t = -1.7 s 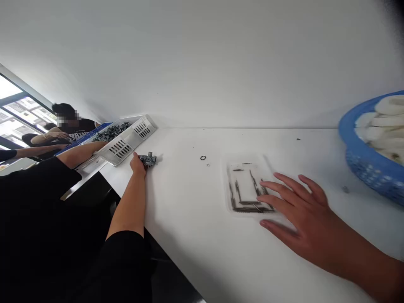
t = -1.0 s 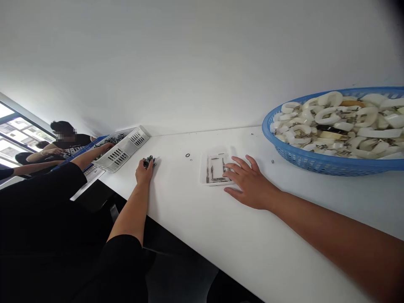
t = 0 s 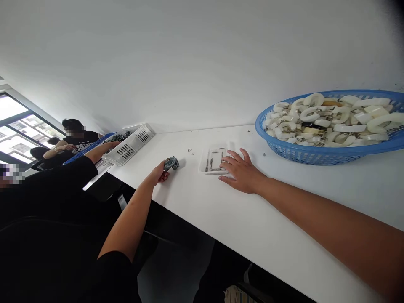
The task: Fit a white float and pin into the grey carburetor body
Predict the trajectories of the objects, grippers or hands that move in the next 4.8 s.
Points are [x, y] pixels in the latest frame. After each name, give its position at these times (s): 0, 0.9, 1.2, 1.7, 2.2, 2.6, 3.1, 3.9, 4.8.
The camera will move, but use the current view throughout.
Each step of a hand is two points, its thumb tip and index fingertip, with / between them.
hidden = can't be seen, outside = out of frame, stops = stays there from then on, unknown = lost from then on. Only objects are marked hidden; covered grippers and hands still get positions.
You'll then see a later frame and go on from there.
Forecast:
grey carburetor body: [171, 164] [223, 165] [271, 188] [292, 191] [298, 196] [296, 189] [279, 176] [257, 162] [258, 160]
left hand: [169, 159]/[166, 168] [216, 150]/[215, 165] [262, 168]/[258, 183] [278, 186]/[267, 192] [281, 210]/[277, 195] [280, 201]/[280, 194] [266, 184]/[259, 184] [251, 169]/[248, 168] [253, 168]/[250, 168]
right hand: [221, 176]/[221, 169] [217, 180]/[219, 150] [263, 201]/[265, 167] [294, 207]/[293, 165] [303, 210]/[288, 177] [304, 201]/[291, 174] [289, 187]/[284, 165] [300, 192]/[291, 182] [305, 142]/[308, 137]

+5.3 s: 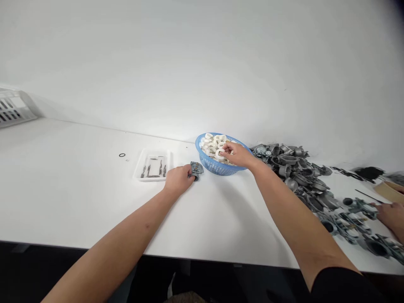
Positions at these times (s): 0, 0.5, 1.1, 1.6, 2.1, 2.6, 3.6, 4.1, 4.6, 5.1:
grey carburetor body: [196, 170] [198, 175] [197, 178] [199, 185] [199, 182] [198, 183] [197, 184] stops
white plastic float: [220, 154] [218, 164] [215, 178] [210, 170] [212, 170] [209, 169] [201, 178] [202, 175] [199, 178] [199, 176]
left hand: [190, 177]/[188, 177] [192, 182]/[189, 181] [191, 186]/[187, 183] [187, 189]/[186, 188] [189, 190]/[186, 188] [188, 190]/[186, 188] [188, 189]/[186, 188] [188, 189]/[186, 187] [188, 188]/[186, 186] [196, 189]/[190, 178]
right hand: [220, 153]/[223, 153] [218, 186]/[208, 188] [218, 179]/[215, 176] [208, 168]/[208, 166] [209, 169]/[208, 169] [204, 169]/[214, 169] [205, 182]/[202, 178] [202, 185]/[203, 168] [201, 185]/[193, 171] [203, 181]/[202, 176]

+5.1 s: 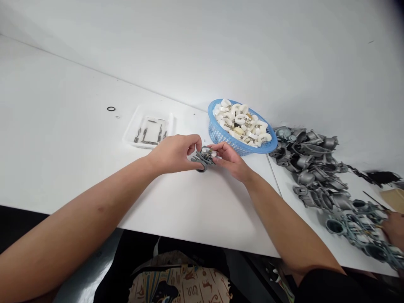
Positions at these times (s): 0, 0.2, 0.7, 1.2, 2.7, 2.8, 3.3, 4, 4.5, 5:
grey carburetor body: [205, 157] [205, 159] [206, 159] [207, 159] [206, 161] [206, 161] [206, 160] [202, 157] [199, 151] [199, 151]
left hand: [203, 167]/[198, 153] [208, 175]/[209, 146] [210, 172]/[209, 150] [211, 171]/[208, 151] [212, 164]/[209, 152] [211, 164]/[208, 152] [211, 165]/[208, 151] [210, 158]/[209, 146] [207, 152]/[203, 138] [206, 152]/[203, 136]
right hand: [214, 159]/[213, 152] [214, 163]/[214, 153] [218, 162]/[217, 138] [216, 161]/[217, 144] [217, 160]/[212, 148] [221, 159]/[216, 145] [171, 112]/[162, 116] [166, 125]/[165, 127] [166, 130]/[164, 134] [170, 134]/[168, 136]

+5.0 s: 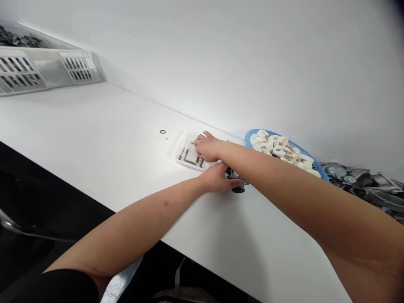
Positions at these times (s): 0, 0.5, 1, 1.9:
translucent plastic parts tray: [191, 151] [191, 151] [189, 154] [197, 155]
right hand: [205, 157]/[203, 158] [203, 164]/[199, 161] [189, 157]/[197, 161] [260, 188]/[257, 192]

